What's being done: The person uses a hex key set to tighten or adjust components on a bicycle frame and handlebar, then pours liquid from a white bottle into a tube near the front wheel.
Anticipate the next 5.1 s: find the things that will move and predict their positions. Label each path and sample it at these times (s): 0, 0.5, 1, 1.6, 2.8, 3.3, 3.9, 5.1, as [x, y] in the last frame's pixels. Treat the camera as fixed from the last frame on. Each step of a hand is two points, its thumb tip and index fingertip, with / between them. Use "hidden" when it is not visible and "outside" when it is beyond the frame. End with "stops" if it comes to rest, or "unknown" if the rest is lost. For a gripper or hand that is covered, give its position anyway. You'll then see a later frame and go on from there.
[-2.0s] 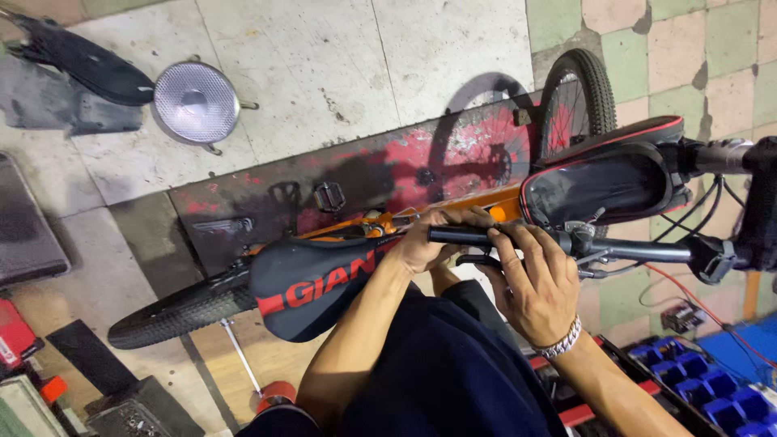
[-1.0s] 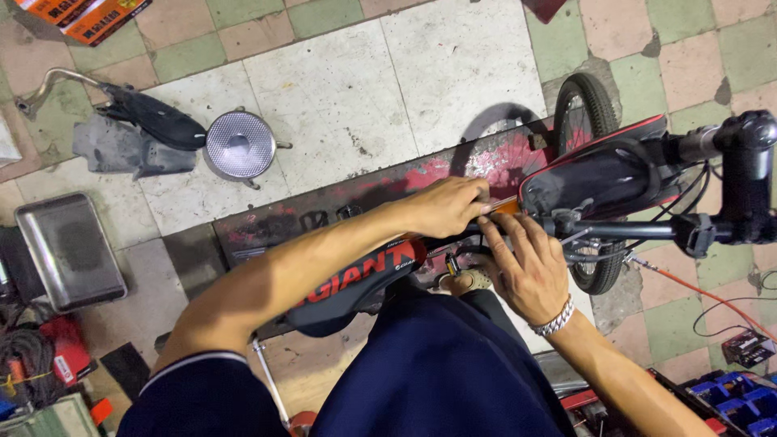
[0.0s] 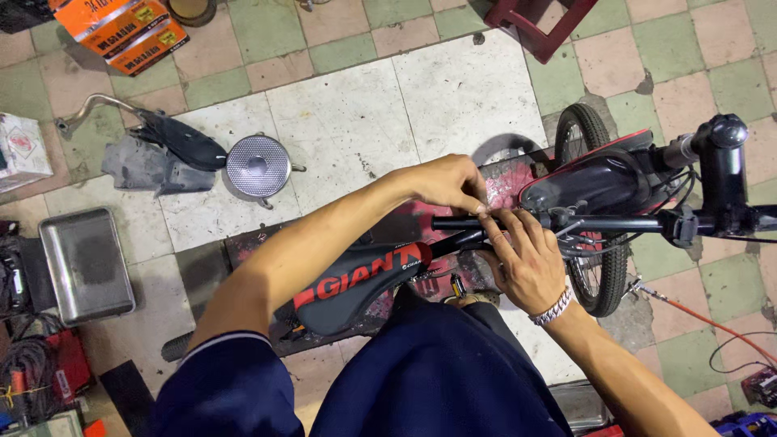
silver L-shaped hex key: [567, 228] [572, 226] [563, 221] [568, 222] [571, 218] [497, 195] [491, 192] [494, 182]
orange Giant bicycle: [498, 216] [509, 212] [499, 206] [505, 207] [508, 203] [502, 207] [493, 202] [500, 205]
left hand: [480, 213]/[483, 208] [490, 204]/[493, 207] [481, 197]/[477, 212] [486, 205]/[484, 208] [485, 203]/[483, 206] [476, 199]/[475, 194] [474, 199]/[469, 194] [474, 202]/[484, 195]
right hand: [481, 251]/[483, 212] [486, 242]/[494, 208] [482, 241]/[484, 203] [487, 242]/[488, 206] [480, 246]/[492, 199] [481, 226]/[502, 212] [481, 220]/[495, 210] [485, 218]/[499, 195]

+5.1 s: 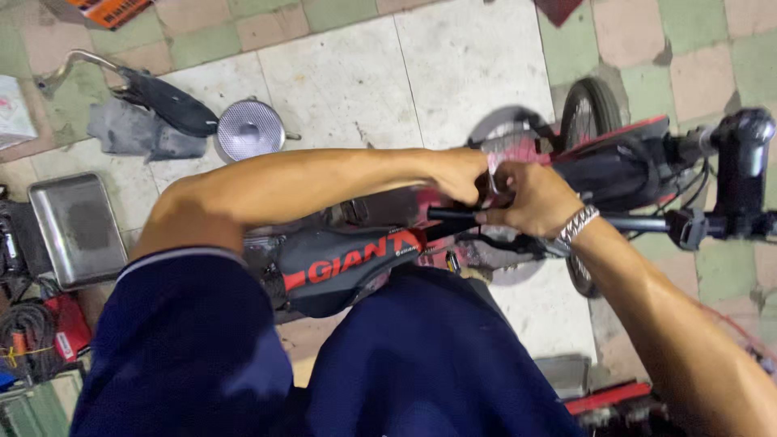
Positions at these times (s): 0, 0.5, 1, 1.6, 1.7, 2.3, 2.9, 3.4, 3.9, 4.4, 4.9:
silver L-shaped hex key: [493, 182] [491, 190] [578, 204] [568, 204] [569, 204] [565, 204] [559, 204] [563, 215] [477, 257] [474, 273] [480, 350]
orange Giant bicycle: [498, 209] [499, 205] [500, 206] [502, 200] [502, 200] [502, 198] [499, 199] [499, 203] [495, 210] [484, 226] [464, 247]
left hand: [470, 200]/[481, 192] [471, 207]/[479, 208] [472, 200]/[480, 202] [476, 195]/[477, 193] [477, 193]/[480, 188] [473, 199]/[491, 206] [470, 208]/[484, 213] [474, 201]/[479, 212] [478, 210]/[476, 220] [477, 244]/[480, 250] [487, 309]/[483, 318]
right hand: [480, 223]/[498, 196] [480, 224]/[499, 209] [470, 251]/[486, 198] [475, 236]/[486, 192] [476, 234]/[485, 191] [471, 233]/[478, 193] [466, 231]/[472, 194] [464, 240]/[474, 199] [459, 246]/[442, 263] [437, 248]/[440, 262] [449, 321]/[454, 347]

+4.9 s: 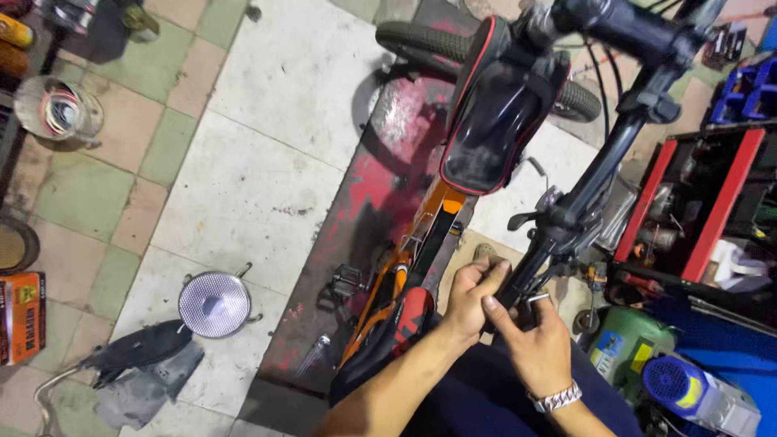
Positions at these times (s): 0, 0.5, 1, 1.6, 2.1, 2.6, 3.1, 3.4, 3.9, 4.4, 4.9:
silver L-shaped hex key: [535, 297] [619, 303] [721, 294] outside outside [766, 253] [710, 259] [710, 284] [495, 398] outside outside
orange Giant bicycle: [443, 212] [449, 210] [458, 211] [437, 205] [432, 203] [429, 201] [420, 196] [354, 330] stops
left hand: [507, 263]/[511, 271] [563, 269]/[573, 278] [654, 273]/[661, 278] [699, 243]/[699, 238] [691, 251]/[688, 245] [682, 240]/[693, 231] [641, 252]/[642, 246] [587, 275]/[585, 267] [510, 424]/[493, 417] outside outside
right hand: [490, 303]/[515, 314] [564, 317]/[586, 307] [663, 323]/[696, 300] [762, 274]/outside [740, 265]/outside [720, 265]/[767, 238] [654, 277]/[681, 253] [695, 275]/[655, 276] [484, 382]/[474, 393] outside outside

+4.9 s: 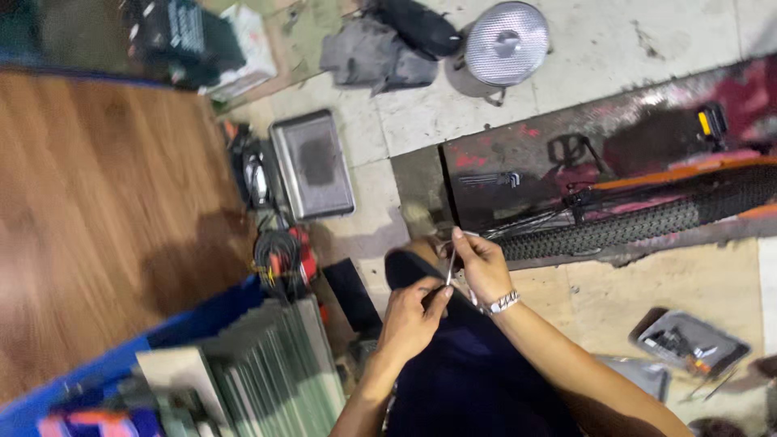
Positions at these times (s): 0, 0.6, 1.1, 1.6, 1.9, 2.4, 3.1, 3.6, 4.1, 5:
silver L-shaped hex key: [452, 261] [465, 171] [520, 128] [507, 192] [519, 205] [526, 207] [544, 207] stops
left hand: [448, 289]/[445, 291] [443, 179]/[435, 175] [544, 91]/[542, 89] [518, 191]/[507, 191] [531, 203]/[521, 205] [536, 207]/[527, 208] [568, 182]/[561, 188] [577, 181]/[577, 184] [570, 184]/[579, 194] [563, 190]/[570, 201]
right hand: [457, 229]/[445, 248] [471, 169]/[464, 165] [508, 162]/[498, 153] [492, 193]/[493, 201] [508, 204]/[510, 209] [513, 202]/[523, 206] [523, 200]/[537, 212] [535, 212]/[535, 216] [529, 212]/[532, 216] [533, 214]/[525, 210]

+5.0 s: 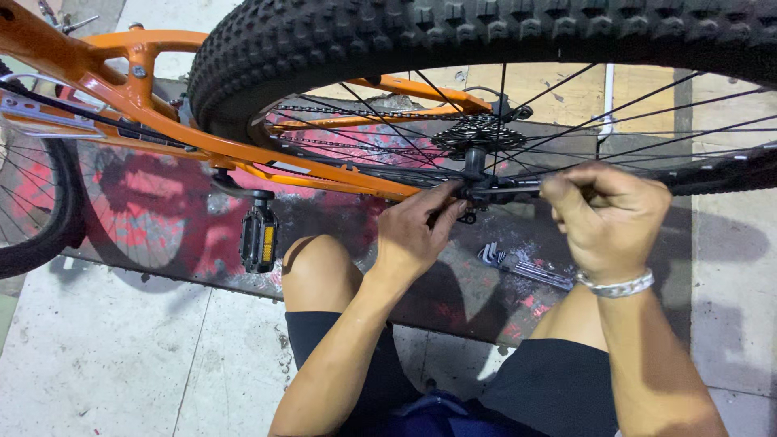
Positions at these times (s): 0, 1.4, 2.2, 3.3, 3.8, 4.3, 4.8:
silver L-shaped hex key: [516, 189] [520, 193] [549, 211] [541, 206] [546, 215] [570, 211] [554, 210]
left hand: [461, 205]/[456, 182] [459, 203]/[452, 182] [451, 231]/[450, 218] [491, 277]/[488, 266] [488, 278]/[486, 269] [486, 274]/[483, 267] [495, 279]/[495, 269]
right hand: [551, 176]/[553, 189] [597, 190]/[559, 176] [581, 230]/[581, 210] [600, 225]/[573, 207] [591, 194]/[564, 204] [588, 246]/[576, 213] [589, 170]/[573, 174]

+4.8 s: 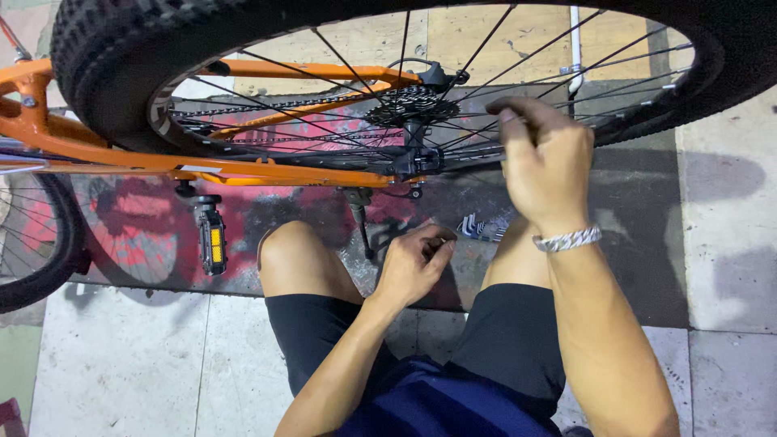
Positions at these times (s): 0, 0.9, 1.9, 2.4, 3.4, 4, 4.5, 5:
silver L-shaped hex key: [483, 163] [487, 160] [475, 205] [464, 161] [463, 148] [461, 160] [477, 137] [478, 151]
left hand: [450, 245]/[450, 235] [442, 248]/[441, 238] [479, 233]/[475, 244] [486, 232]/[480, 224] [488, 248]/[484, 241] [493, 197]/[490, 187] [465, 168]/[458, 155] [456, 173]/[451, 161]
right hand: [509, 115]/[496, 122] [531, 154]/[523, 139] [484, 187]/[488, 160] [468, 169]/[469, 157] [487, 171]/[468, 152] [470, 180]/[469, 153] [484, 149]/[480, 121] [479, 156]/[486, 128]

